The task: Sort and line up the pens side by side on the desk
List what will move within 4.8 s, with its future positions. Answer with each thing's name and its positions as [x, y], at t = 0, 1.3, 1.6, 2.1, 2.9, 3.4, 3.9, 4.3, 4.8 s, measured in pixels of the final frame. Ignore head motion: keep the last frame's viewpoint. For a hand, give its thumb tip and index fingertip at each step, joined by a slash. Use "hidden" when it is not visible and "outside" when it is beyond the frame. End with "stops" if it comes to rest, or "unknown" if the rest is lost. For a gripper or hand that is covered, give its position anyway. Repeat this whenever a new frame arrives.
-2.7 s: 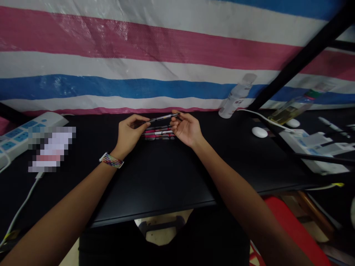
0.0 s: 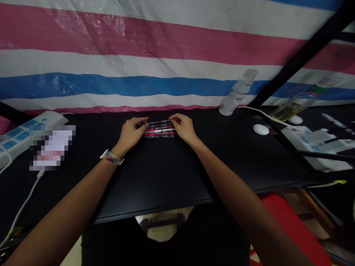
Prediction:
black gel pen with grey markings: [160, 137] [160, 137] [160, 137] [160, 137] [160, 137] [160, 137] [155, 141] [156, 142] [158, 127]
left hand: [147, 125]/[150, 119] [147, 125]/[150, 121] [146, 125]/[150, 121] [148, 121]/[150, 118] [150, 117]/[152, 116] [153, 119]/[154, 119] [150, 117]/[152, 120] [154, 122]/[156, 119] [156, 125]/[159, 125]
right hand: [172, 120]/[167, 120] [175, 122]/[168, 123] [175, 122]/[168, 123] [174, 119]/[167, 116] [170, 118]/[162, 113] [167, 120]/[161, 116] [155, 137]/[155, 143] [154, 145]/[156, 145] [159, 125]/[163, 128]

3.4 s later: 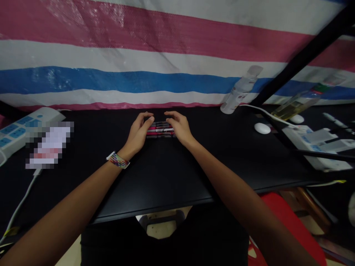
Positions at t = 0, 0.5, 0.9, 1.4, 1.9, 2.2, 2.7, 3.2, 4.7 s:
black gel pen with grey markings: [160, 137] [155, 139] [156, 141] [158, 125] [158, 117] [159, 119] [161, 118] [160, 119] [163, 112]
left hand: [153, 117]/[154, 116] [150, 115]/[152, 117] [155, 120]/[156, 117] [156, 123]/[159, 123] [146, 115]/[149, 119] [148, 115]/[148, 124] [154, 121]/[156, 118] [150, 117]/[149, 130] [145, 115]/[144, 114]
right hand: [167, 118]/[161, 113] [156, 136]/[155, 141] [154, 144]/[156, 144] [159, 123]/[163, 126] [169, 114]/[167, 116] [170, 115]/[168, 115] [171, 114]/[169, 115] [168, 115]/[167, 116] [181, 108]/[180, 109]

